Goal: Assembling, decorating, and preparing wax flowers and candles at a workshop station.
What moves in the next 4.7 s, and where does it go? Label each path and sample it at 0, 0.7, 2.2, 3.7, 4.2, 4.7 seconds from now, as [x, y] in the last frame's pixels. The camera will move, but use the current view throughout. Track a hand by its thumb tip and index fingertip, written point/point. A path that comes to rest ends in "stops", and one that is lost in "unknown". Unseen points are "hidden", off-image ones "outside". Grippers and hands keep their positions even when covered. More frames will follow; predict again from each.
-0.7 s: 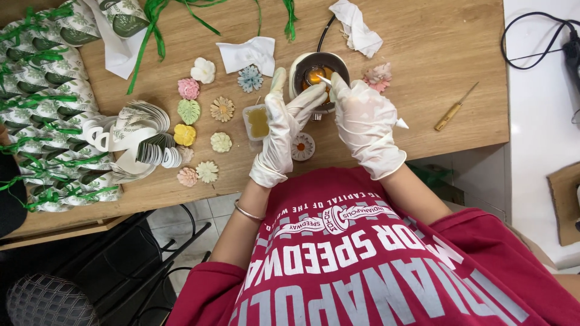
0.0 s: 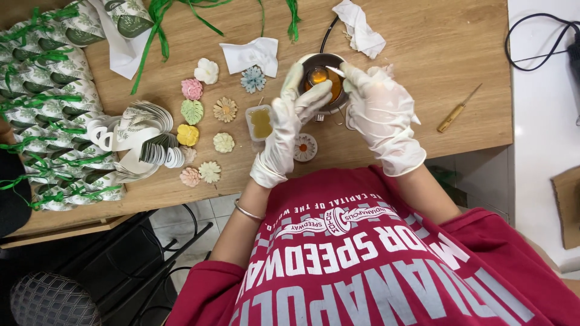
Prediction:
yellow sculpting tool with white tips: [370, 94] [361, 114] [372, 112] [367, 99] [420, 87] [411, 90]
left hand: [273, 106]/[296, 65] [265, 93]/[323, 79] [330, 77]/[379, 70] [290, 89]/[316, 71] [326, 69]/[321, 67] [236, 135]/[217, 113]
right hand: [345, 86]/[341, 68] [335, 104]/[332, 88] [344, 101]/[342, 85] [338, 88]/[333, 67] [417, 93]/[419, 73] [411, 93]/[416, 82]

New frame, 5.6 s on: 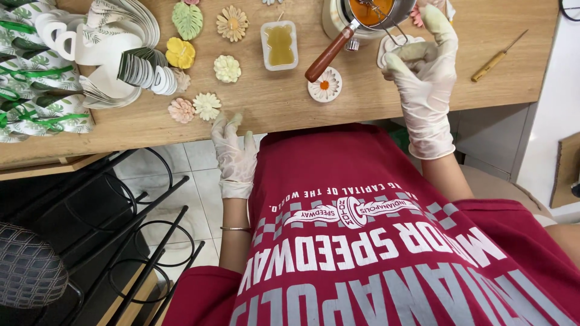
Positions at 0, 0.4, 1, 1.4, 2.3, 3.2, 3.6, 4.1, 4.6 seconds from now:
left hand: [250, 133]/[238, 115] [253, 133]/[241, 116] [310, 97]/[306, 91] [295, 91]/[294, 87] outside [363, 49]/[354, 57] [363, 49]/[352, 56] [364, 51]/[354, 56] [376, 23]/outside
right hand: [387, 56]/[429, 14] [409, 32]/[431, 12] [459, 78]/[478, 66] [458, 82]/[476, 69] [469, 53]/[487, 30] outside outside [420, 8]/outside [442, 73]/[443, 49]

